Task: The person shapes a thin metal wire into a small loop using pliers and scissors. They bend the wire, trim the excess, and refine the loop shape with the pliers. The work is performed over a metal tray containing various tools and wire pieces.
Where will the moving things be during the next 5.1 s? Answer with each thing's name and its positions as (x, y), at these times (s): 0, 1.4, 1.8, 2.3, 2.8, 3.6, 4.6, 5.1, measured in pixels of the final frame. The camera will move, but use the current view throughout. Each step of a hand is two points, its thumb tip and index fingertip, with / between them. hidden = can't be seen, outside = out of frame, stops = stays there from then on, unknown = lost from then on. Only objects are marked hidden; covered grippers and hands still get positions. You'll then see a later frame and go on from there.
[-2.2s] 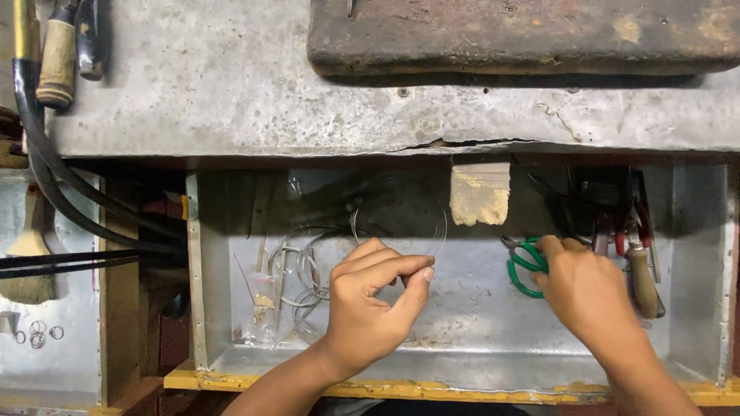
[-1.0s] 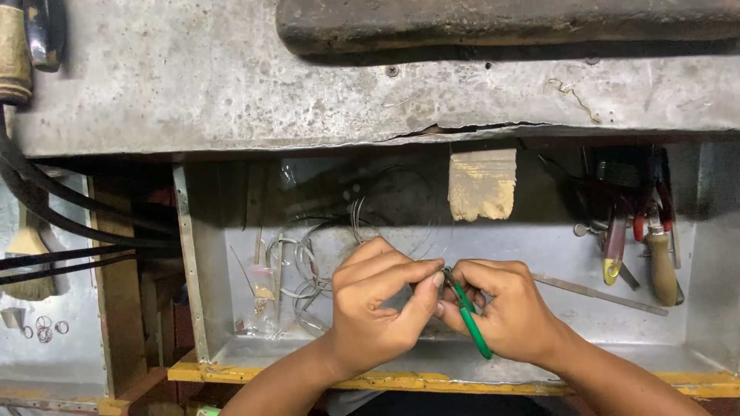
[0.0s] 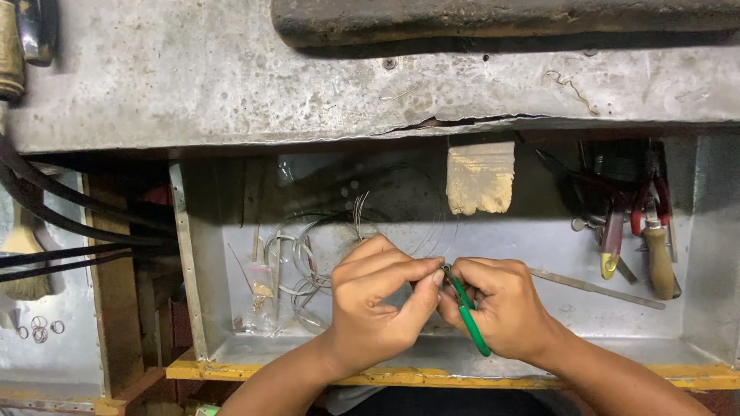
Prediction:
green-handled scissors: (465, 306) (462, 312) (500, 250) (509, 224) (506, 225) (527, 222) stops
coil of thin wire: (399, 220) (422, 227) (398, 203) (414, 197) (394, 186) hidden (393, 183) (393, 183)
left hand: (437, 269)/(441, 266) (435, 269)/(438, 278) (421, 230)/(419, 232) (415, 233)/(410, 253) (386, 220)/(387, 233) (422, 204)/(411, 184) outside outside
right hand: (437, 290)/(472, 304) (436, 290)/(470, 309) (480, 254)/(496, 246) (508, 239)/(518, 209) (506, 232)/(512, 211) (451, 248)/(455, 244) (463, 246)/(462, 236) (468, 236)/(469, 226)

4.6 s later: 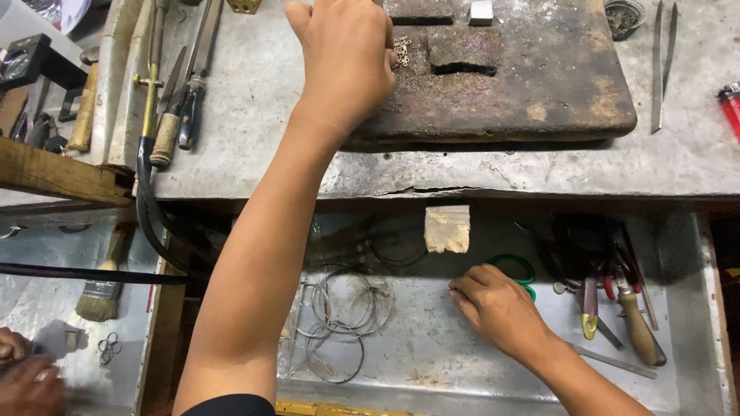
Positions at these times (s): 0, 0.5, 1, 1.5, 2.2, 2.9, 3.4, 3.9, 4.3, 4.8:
black pliers: (543, 248) (543, 248) (543, 248) (543, 248) (543, 248) (543, 248) (549, 252) (511, 271) (465, 303) (464, 304)
short wire piece: hidden hidden hidden hidden hidden (455, 294) (449, 293) (442, 291) stops
left hand: (377, 60)/(378, 69) (362, 70)/(378, 64) (375, 91)/(374, 90) (409, 269)/(407, 258) (432, 237)/(430, 224) (447, 288)/(456, 290) (431, 281)/(437, 287) (419, 279)/(429, 285) (428, 286)/(435, 295) (431, 287)/(431, 294)
right hand: (456, 296)/(456, 288) (458, 285)/(460, 278) (457, 293)/(455, 286) (457, 294)/(457, 309) (465, 286)/(467, 292) (458, 296)/(456, 302) (555, 273)/(538, 236) (524, 273)/(504, 252) (460, 301)/(451, 293) (463, 299)/(450, 289)

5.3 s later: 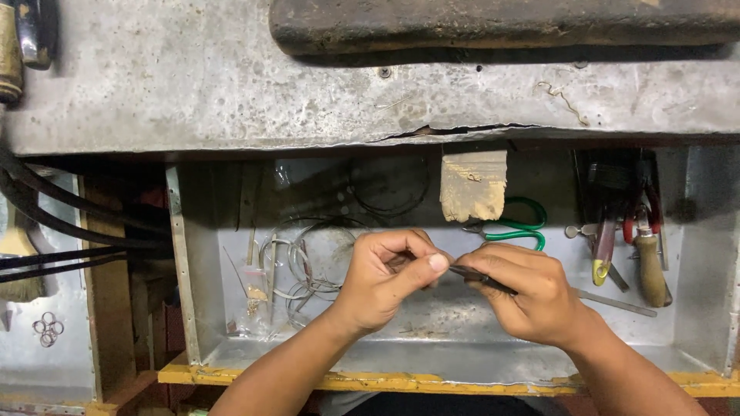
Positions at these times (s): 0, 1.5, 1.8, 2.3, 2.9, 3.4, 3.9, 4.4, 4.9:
black pliers: (486, 280) (487, 291) (488, 291) (491, 295) (491, 299) (494, 318) (491, 321) (491, 320) (490, 330)
short wire piece: (450, 266) (456, 280) (457, 280) (455, 281) (456, 284) (462, 310) (466, 320) (464, 316) (465, 328)
left hand: (444, 260)/(440, 274) (453, 287)/(453, 275) (454, 283)/(453, 276) (454, 287)/(453, 280) (455, 292)/(453, 285) (467, 319)/(461, 303) (465, 325)/(464, 316) (471, 326)/(460, 312) (470, 335)/(456, 323)
right hand: (471, 275)/(461, 266) (464, 287)/(460, 268) (467, 282)/(461, 269) (466, 290)/(461, 273) (467, 291)/(459, 276) (466, 308)/(465, 312) (460, 312)/(453, 318) (464, 309)/(464, 315) (464, 323)/(468, 330)

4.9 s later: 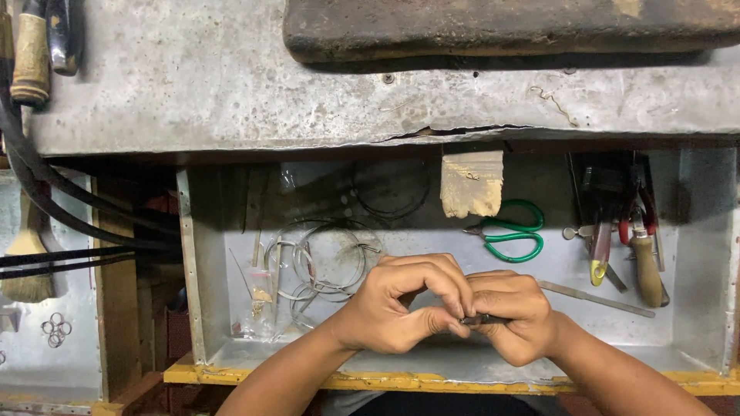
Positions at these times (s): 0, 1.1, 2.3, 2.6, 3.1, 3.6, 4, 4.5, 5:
black pliers: (488, 319) (490, 316) (489, 321) (487, 322) (489, 317) (479, 296) (476, 285) (473, 281) (502, 287)
short wire piece: (465, 320) (473, 317) (474, 321) (474, 324) (477, 319) (470, 301) (465, 288) (458, 272) (470, 262)
left hand: (469, 324)/(455, 314) (473, 323)/(466, 305) (462, 325)/(467, 315) (465, 332)/(467, 319) (467, 324)/(475, 314) (454, 302)/(462, 287) (448, 287)/(456, 278) (445, 281)/(453, 274) (438, 248)/(450, 232)
right hand: (464, 317)/(468, 325) (470, 303)/(462, 314) (465, 304)/(464, 319) (462, 310)/(466, 318) (464, 301)/(477, 320) (486, 272)/(461, 275) (480, 265)/(461, 261) (473, 263)/(458, 256) (481, 273)/(473, 263)

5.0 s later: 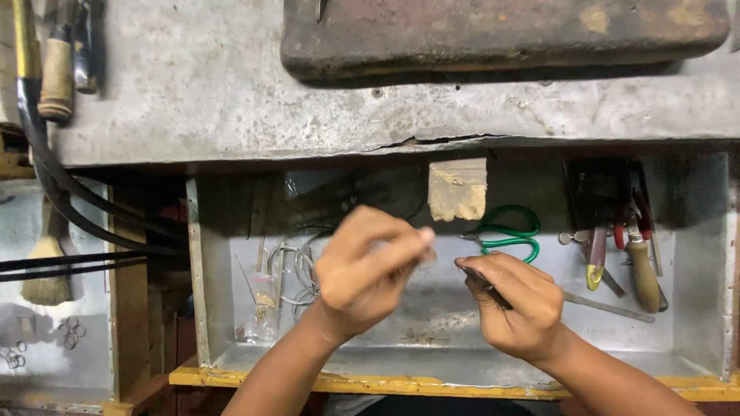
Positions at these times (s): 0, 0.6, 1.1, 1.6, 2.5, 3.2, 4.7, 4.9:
black pliers: (490, 289) (521, 290) (456, 289) (455, 277) (448, 278) (452, 283) (453, 293) (455, 295)
short wire piece: (460, 265) (493, 264) (429, 273) (426, 262) (419, 261) (424, 261) (418, 263) (418, 261)
tiny metal link: (457, 180) (440, 225) (427, 261) (424, 262) (418, 261) hidden (416, 263) (416, 261)
left hand: (421, 248)/(430, 233) (468, 210)/(472, 219) (411, 261)/(417, 264) (415, 260)/(421, 262) (414, 266)/(414, 259) (422, 267)/(417, 259) (413, 268)/(404, 262) (414, 266)/(404, 260)
right hand: (471, 275)/(463, 266) (503, 276)/(499, 267) (443, 273)/(439, 268) (458, 257)/(450, 252) (462, 260)/(443, 255) (455, 267)/(441, 261) (443, 283)/(434, 269) (442, 291)/(438, 273)

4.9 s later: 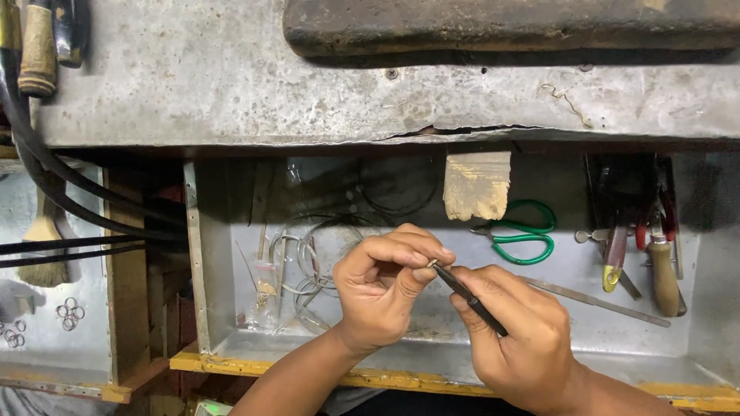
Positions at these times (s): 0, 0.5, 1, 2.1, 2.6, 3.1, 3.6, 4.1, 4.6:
black pliers: (471, 299) (470, 297) (472, 297) (521, 294) (516, 294) (529, 292) (525, 293) (478, 303) (477, 302)
short wire piece: (432, 262) (434, 259) (435, 259) (469, 295) (470, 304) (482, 289) (481, 286) (442, 287) (442, 285)
left hand: (429, 269)/(419, 263) (429, 267)/(421, 260) (429, 267)/(425, 263) (464, 294)/(463, 247) (465, 300)/(477, 253) (476, 288)/(474, 277) (469, 285)/(476, 283) (430, 290)/(425, 286) (426, 299)/(429, 287)
right hand: (457, 294)/(453, 275) (461, 291)/(455, 271) (461, 294)/(454, 272) (479, 294)/(470, 282) (472, 302)/(475, 292) (489, 279)/(490, 280) (487, 278)/(485, 278) (462, 293)/(459, 281) (461, 289)/(458, 277)

